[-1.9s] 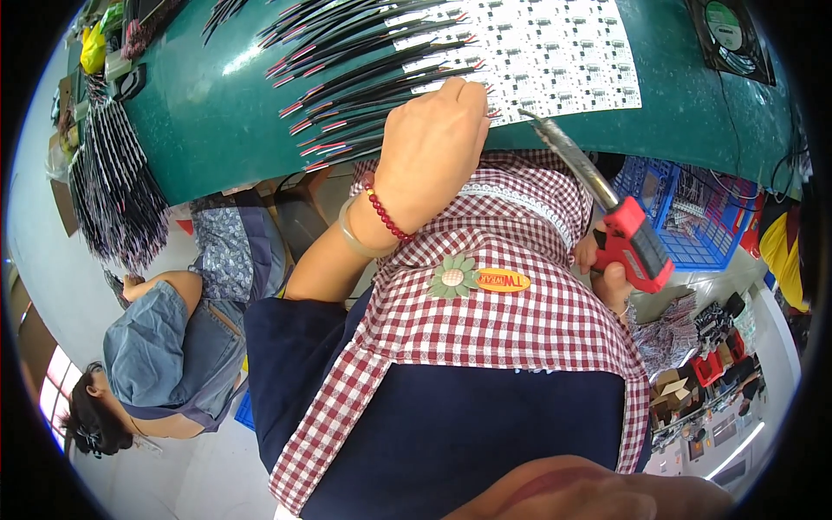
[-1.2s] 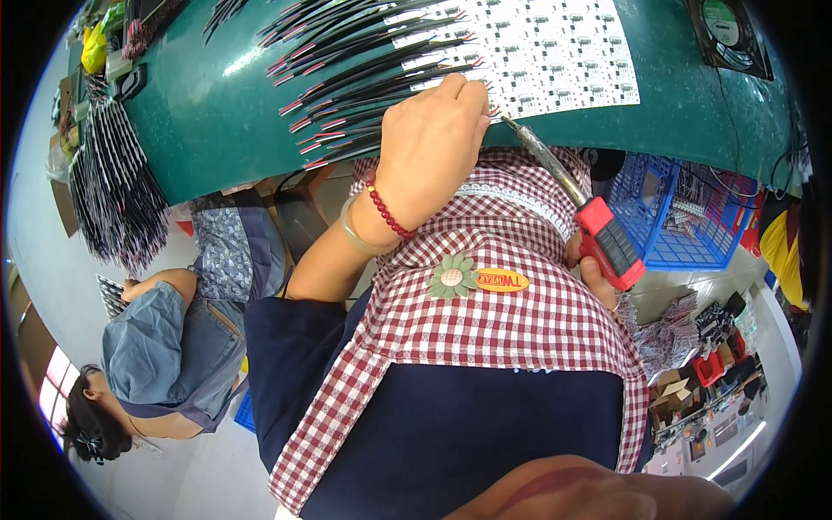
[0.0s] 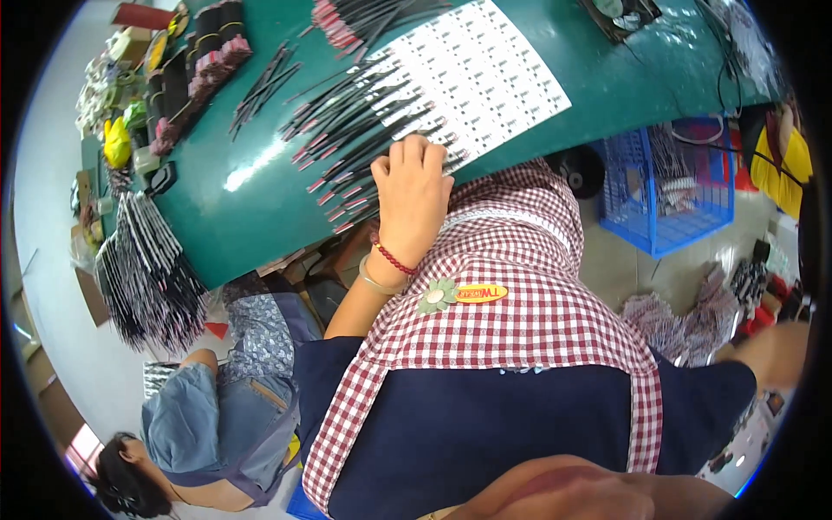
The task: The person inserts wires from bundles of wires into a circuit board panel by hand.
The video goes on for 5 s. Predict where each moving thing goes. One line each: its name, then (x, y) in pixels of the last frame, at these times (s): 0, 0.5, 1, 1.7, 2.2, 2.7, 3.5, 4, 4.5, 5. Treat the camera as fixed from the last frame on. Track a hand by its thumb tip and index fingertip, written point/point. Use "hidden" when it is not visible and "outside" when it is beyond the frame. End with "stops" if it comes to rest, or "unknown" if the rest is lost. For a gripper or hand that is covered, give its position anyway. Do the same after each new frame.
red soldering gun: (771, 303) hidden (785, 320) (786, 246) (788, 228) (784, 223) (561, 83) (508, 62) (514, 68) (519, 77)
small bunch of black wires: (264, 86) (263, 77) (257, 73) (198, 88) (223, 81) (204, 76) (362, 35) stops
left hand: (445, 180)/(444, 154) (277, 86)/(255, 72) (259, 87)/(255, 75) (214, 78)/(189, 75) (245, 84)/(233, 81) (232, 59)/(239, 54) (382, 60)/(372, 63) (389, 53)/(368, 58) (389, 53)/(372, 53) (388, 50)/(375, 49)

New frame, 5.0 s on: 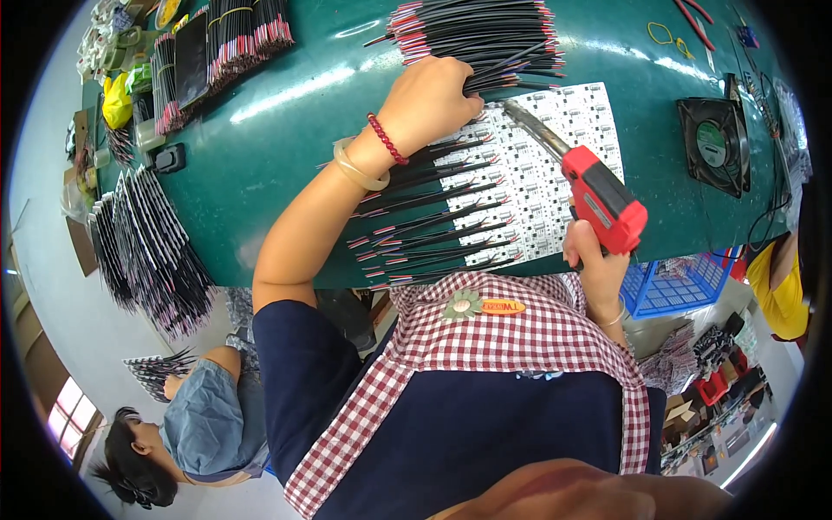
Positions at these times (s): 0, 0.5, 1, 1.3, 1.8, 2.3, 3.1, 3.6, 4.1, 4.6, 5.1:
red soldering gun: (593, 186) (585, 182) (609, 183) (601, 186) (587, 189) (585, 191) (643, 225) (603, 205) (592, 202) (592, 207) (595, 210)
small bunch of black wires: (472, 86) (474, 85) (475, 84) (476, 86) (481, 92) (481, 92) (431, 48) (471, 115) (475, 112) (478, 110) (482, 109)
left hand: (475, 99)/(459, 88) (475, 98)/(458, 89) (474, 98)/(456, 89) (478, 102)/(458, 90) (479, 105)/(460, 95) (479, 104)/(461, 95) (447, 62)/(434, 53) (474, 123)/(461, 114) (479, 123)/(471, 104) stops
right hand: (570, 221)/(574, 220) (574, 215)/(569, 227) (598, 214)/(585, 194) (590, 217)/(576, 198) (570, 223)/(563, 213) (569, 224)/(561, 213) (626, 253)/(614, 221) (592, 238)/(579, 215) (576, 235)/(569, 218) (574, 239)/(569, 239) (573, 244)/(568, 231)

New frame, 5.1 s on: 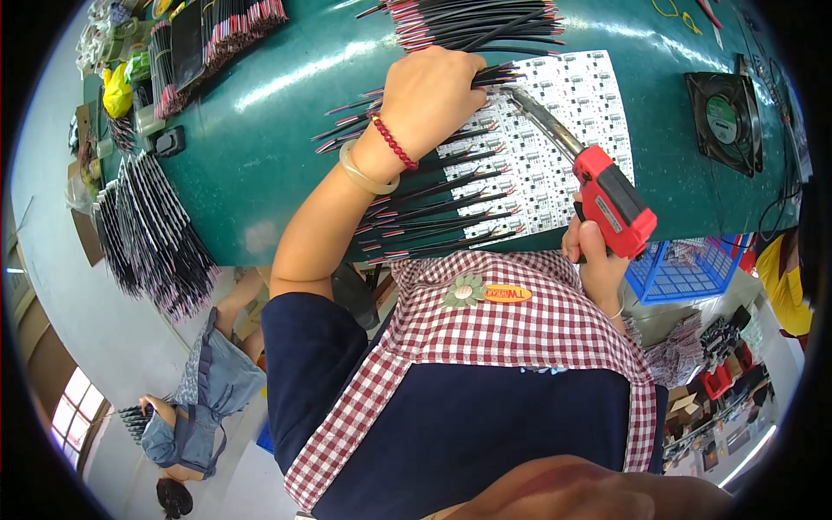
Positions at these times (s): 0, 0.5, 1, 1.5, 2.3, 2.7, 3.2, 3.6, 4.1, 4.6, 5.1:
red soldering gun: (602, 183) (595, 183) (597, 185) (582, 188) (634, 216) (619, 210) (601, 200) (595, 200) (590, 198) (591, 198) (597, 198)
small bunch of black wires: (480, 78) (480, 78) (485, 84) (486, 83) (372, 41) (457, 96) (477, 99) (479, 97) stops
left hand: (479, 89)/(472, 76) (479, 91)/(462, 82) (481, 96)/(466, 83) (482, 97)/(463, 85) (398, 24)/(407, 20) (472, 102)/(457, 95) (482, 108)/(462, 100) stops
right hand: (578, 219)/(573, 205) (577, 220)/(572, 220) (578, 220)/(571, 205) (560, 227)/(566, 221) (613, 248)/(608, 212) (602, 244)/(596, 211) (585, 236)/(579, 206) (577, 236)/(574, 207) (570, 235)/(567, 213) (571, 236)/(570, 234) (575, 236)/(576, 226)

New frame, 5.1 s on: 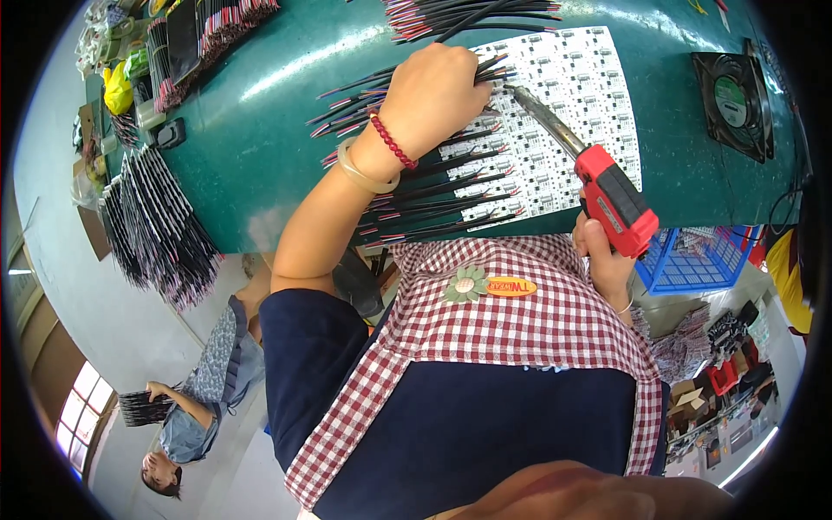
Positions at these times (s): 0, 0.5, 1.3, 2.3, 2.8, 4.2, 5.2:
red soldering gun: (603, 182) (601, 188) (594, 189) (628, 207) (603, 204) (594, 205) (607, 209)
small bunch of black wires: (481, 73) (481, 75) (489, 80) (284, 126) (484, 91) (494, 89) (492, 89)
left hand: (484, 86)/(462, 77) (487, 88)/(463, 82) (488, 95)/(467, 88) (321, 121)/(321, 115) (483, 103)/(469, 103) stops
right hand: (579, 221)/(581, 210) (578, 227)/(579, 218) (573, 228)/(576, 218) (611, 241)/(603, 206) (582, 242)/(575, 247) (576, 240)/(577, 210) (584, 243)/(583, 210)

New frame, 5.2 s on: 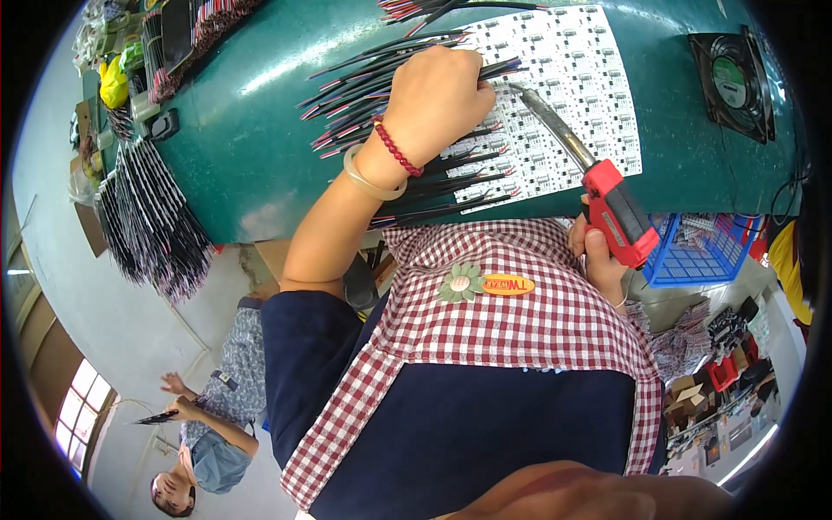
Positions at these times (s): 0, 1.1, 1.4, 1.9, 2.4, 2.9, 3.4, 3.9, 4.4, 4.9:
right hand: (584, 229)/(582, 196) (583, 231)/(582, 194) (579, 228)/(579, 195) (580, 231)/(579, 199) (579, 232)/(581, 196) (583, 232)/(586, 193) (568, 227)/(568, 229) (582, 232)/(582, 194) stops

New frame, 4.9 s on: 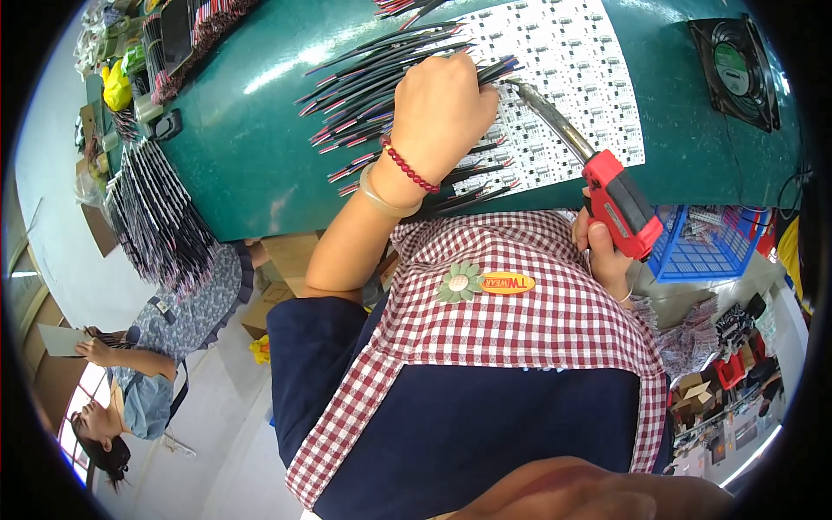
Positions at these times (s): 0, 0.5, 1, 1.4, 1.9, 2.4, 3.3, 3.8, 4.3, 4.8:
red soldering gun: (608, 186) (637, 200) (608, 202) (598, 201) (598, 201) (617, 206) (605, 202) (622, 205) (632, 212) (611, 211)
small bunch of black wires: (486, 74) (395, 43) (476, 98) (485, 94) (490, 93) (491, 90) (501, 98) (499, 98) (413, 91) (482, 110)
left hand: (480, 81)/(458, 86) (395, 46)/(397, 42) (484, 105)/(471, 97) (483, 103)/(470, 99) (482, 105)/(470, 103) (482, 101)/(467, 99) (491, 107)/(479, 100) (489, 108)/(475, 101) (429, 87)/(408, 75) (481, 121)/(471, 119)
right hand: (588, 225)/(585, 185) (614, 237)/(612, 188) (590, 237)/(583, 236) (575, 234)/(576, 225) (576, 236)/(576, 227) (595, 246)/(588, 242) (585, 236)/(578, 233) (606, 245)/(598, 199) (617, 251)/(610, 203) (592, 250)/(586, 250)

